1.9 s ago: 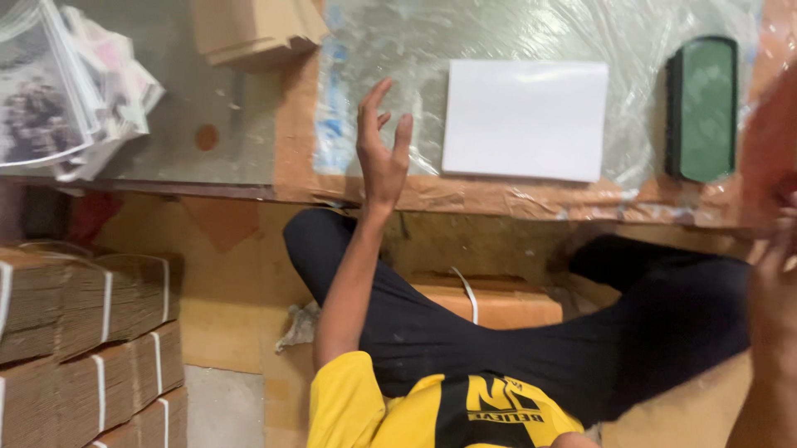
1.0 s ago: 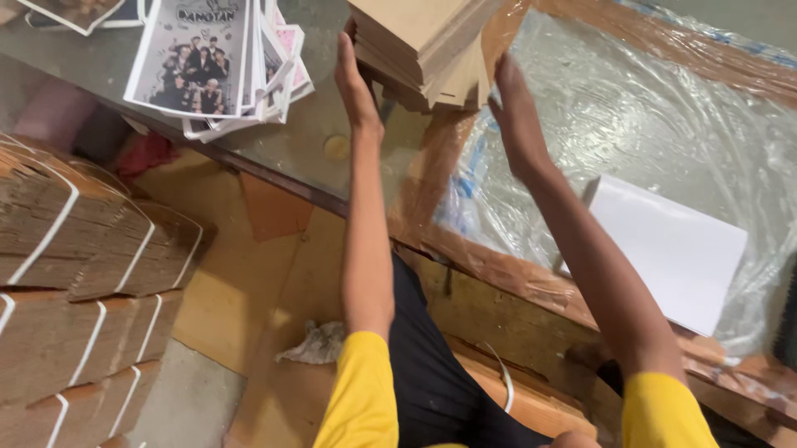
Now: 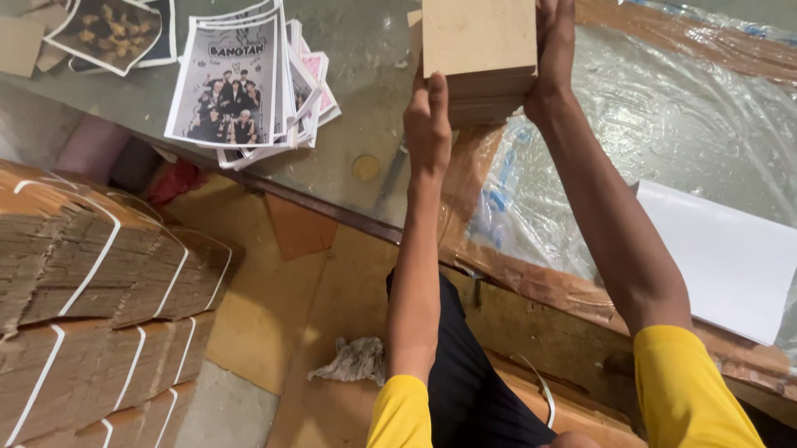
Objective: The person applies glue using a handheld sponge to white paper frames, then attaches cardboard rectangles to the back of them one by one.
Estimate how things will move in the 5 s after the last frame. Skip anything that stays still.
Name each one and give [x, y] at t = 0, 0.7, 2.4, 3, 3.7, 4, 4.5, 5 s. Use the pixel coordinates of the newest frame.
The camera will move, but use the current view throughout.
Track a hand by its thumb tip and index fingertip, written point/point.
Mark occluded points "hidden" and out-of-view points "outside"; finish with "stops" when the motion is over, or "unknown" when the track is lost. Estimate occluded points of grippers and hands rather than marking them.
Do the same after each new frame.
green glue brush: hidden hidden outside outside outside outside [732, 258] outside
tall stack of cardboard rectangles: [481, 62] [463, 56] [491, 77] stops
cardboard rectangle: [479, 27] [461, 25] hidden [451, 49] stops
left hand: [435, 83]/[439, 73] [453, 81]/[422, 60] [627, 279]/[650, 242] [617, 276]/[645, 235] [622, 278]/[649, 241] [623, 278]/[651, 238] [622, 279]/[647, 238] [616, 276]/[646, 246]
right hand: [569, 1]/outside [542, 40]/[521, 18] outside outside outside outside [698, 267]/[758, 240] outside

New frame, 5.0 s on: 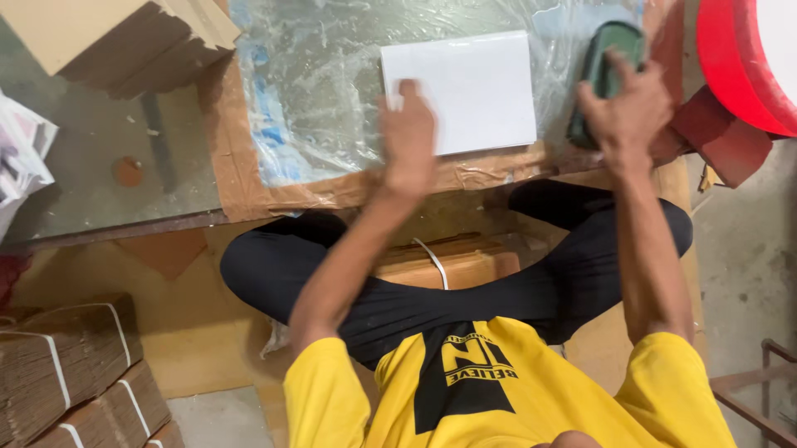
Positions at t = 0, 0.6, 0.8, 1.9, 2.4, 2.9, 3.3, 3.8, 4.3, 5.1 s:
green glue brush: [606, 82] [361, 93] [416, 91] [631, 70] stops
cardboard rectangle: [68, 25] [68, 25] [68, 25] [68, 25] outside outside [487, 94] [478, 103] stops
left hand: [421, 136]/[424, 93] [551, 157]/[559, 123] [528, 200]/[537, 166] [304, 84]/[249, 49] [162, 2]/[116, 5] [144, 23]/outside [439, 144]/[460, 125] [431, 158]/[455, 129] [433, 159]/[453, 130] [436, 156]/[447, 145]
right hand: [588, 85]/[612, 40] [351, 122]/[363, 57] [416, 113]/[432, 54] [582, 150]/[625, 124] [558, 171]/[590, 129] [569, 170]/[586, 135] [554, 122]/[548, 106] [534, 121]/[547, 105] [530, 124]/[536, 92] [531, 126]/[535, 96]

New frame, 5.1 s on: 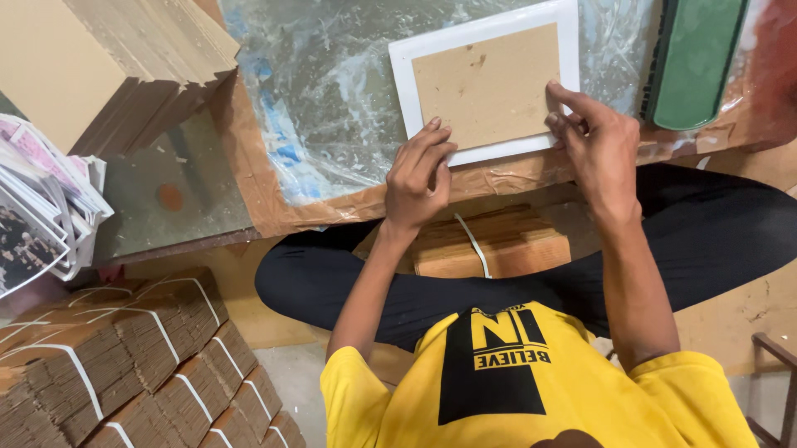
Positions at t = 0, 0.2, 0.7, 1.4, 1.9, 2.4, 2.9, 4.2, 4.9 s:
green glue brush: [695, 52] [695, 52] [695, 52] [695, 52] [695, 52] [695, 52] [695, 52] [580, 52] [438, 98]
cardboard rectangle: [487, 88] [483, 90] [479, 100] [467, 96] [470, 109] [472, 66] outside outside outside
white paper sheet: [486, 85] [486, 85] [486, 85] [471, 85] [471, 95] [474, 65] outside outside outside
left hand: [440, 160]/[451, 148] [443, 162]/[453, 143] [404, 100]/[376, 75] [407, 100]/[390, 82] [420, 100]/[397, 67] [418, 102]/[381, 35] outside [423, 142]/[402, 65] [586, 136]/[591, 101]
right hand: [552, 116]/[555, 79] [548, 114]/[553, 77] [519, 105]/[521, 68] [497, 126]/[487, 98] [497, 122]/[489, 102] [552, 87]/[567, 18] outside [540, 101]/[589, 24] [400, 135]/[444, 57]

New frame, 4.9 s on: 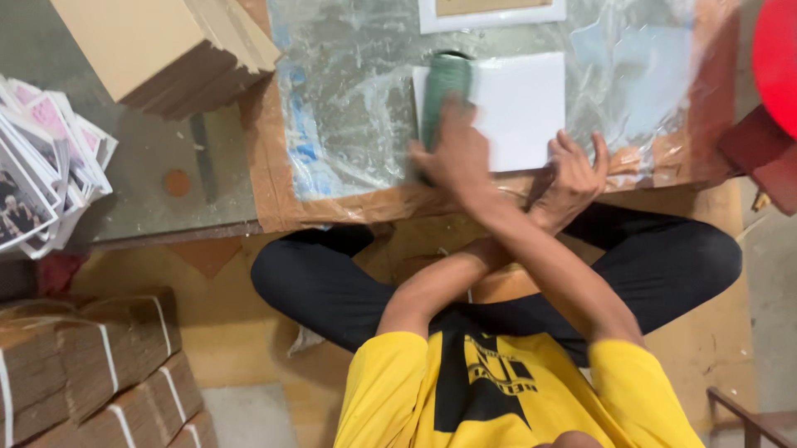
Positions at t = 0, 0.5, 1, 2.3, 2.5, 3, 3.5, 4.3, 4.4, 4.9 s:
green glue brush: [445, 112] [636, 33] [672, 63] stops
cardboard rectangle: [127, 35] [127, 35] [150, 14] [483, 100] [487, 101] stops
white paper sheet: [493, 115] [493, 115] [493, 115] [493, 115] [493, 115] [493, 115] [493, 115] [487, 104] stops
left hand: [564, 155]/[570, 122] [277, 80]/[219, 55] outside [452, 153]/[466, 122] [441, 107]/[414, 72] [446, 102]/[412, 66] [445, 101]/[412, 63] [409, 73]/[411, 71] [410, 73]/[399, 60] [418, 87]/[409, 79]
right hand: [411, 138]/[456, 73] [605, 86]/[636, 56] [571, 147]/[582, 121] [529, 130]/[540, 99] [510, 115]/[520, 80] [501, 129]/[500, 101] stops

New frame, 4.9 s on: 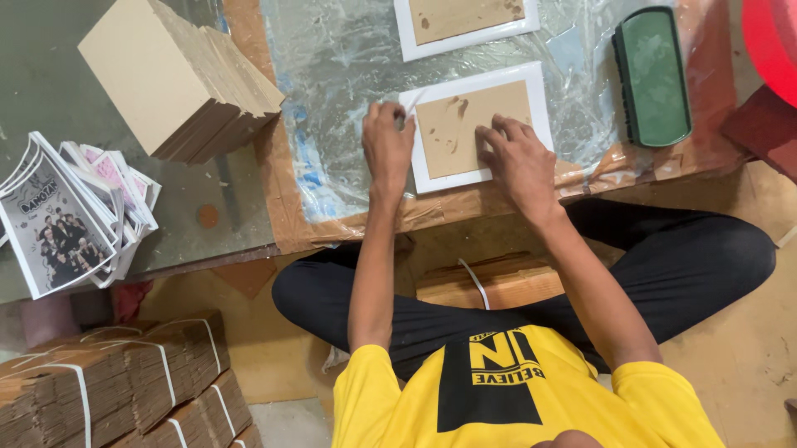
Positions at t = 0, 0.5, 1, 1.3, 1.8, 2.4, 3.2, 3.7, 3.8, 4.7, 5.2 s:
green glue brush: [653, 77] [653, 77] [653, 77] [653, 77] [653, 77] [651, 60] [485, 97] [636, 83] [604, 76] [653, 79] [641, 88]
cardboard rectangle: [474, 129] [478, 124] [484, 109] outside outside [448, 25] stops
white paper sheet: [474, 127] [477, 123] [482, 116] outside outside [455, 32] stops
left hand: [408, 118]/[399, 111] [448, 147]/[413, 97] [446, 148]/[413, 76] [417, 40]/outside [417, 21]/outside [424, 172]/[408, 95] [418, 178]/[400, 103] [507, 159]/[528, 123] [546, 154]/[552, 124] [420, 164]/[390, 135] [427, 133]/[391, 103]
right hand: [483, 155]/[479, 130] [487, 151]/[486, 124] [502, 144]/[502, 123] [597, 144]/[599, 120] [607, 163]/[611, 137] [628, 104]/[669, 63] [464, 138]/[482, 78] [618, 102]/[657, 50] [583, 98]/[628, 39] [625, 112]/[656, 71] [523, 139]/[547, 96]

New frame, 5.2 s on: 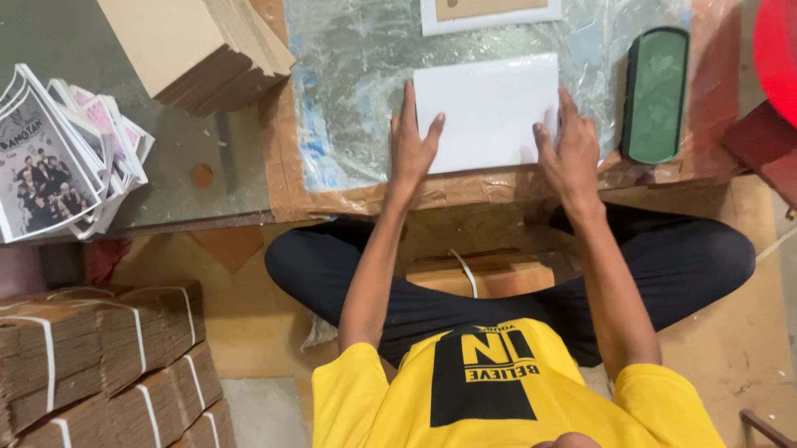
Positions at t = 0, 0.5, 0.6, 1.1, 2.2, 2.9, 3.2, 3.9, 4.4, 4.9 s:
cardboard rectangle: [159, 35] [159, 35] [159, 35] [159, 35] hidden [495, 97] [497, 100] [496, 102] stops
left hand: [440, 112]/[406, 78] [428, 55]/[429, 36] [428, 60]/[430, 43] [408, 144]/[388, 118] unknown
right hand: [537, 127]/[566, 86] [445, 166]/[446, 112] [447, 166]/[444, 113] [554, 138]/[580, 104] [544, 165]/[568, 123] [556, 126]/[559, 108] [549, 129]/[557, 117] [548, 129]/[554, 107] [549, 129]/[554, 110] [501, 139]/[508, 111]

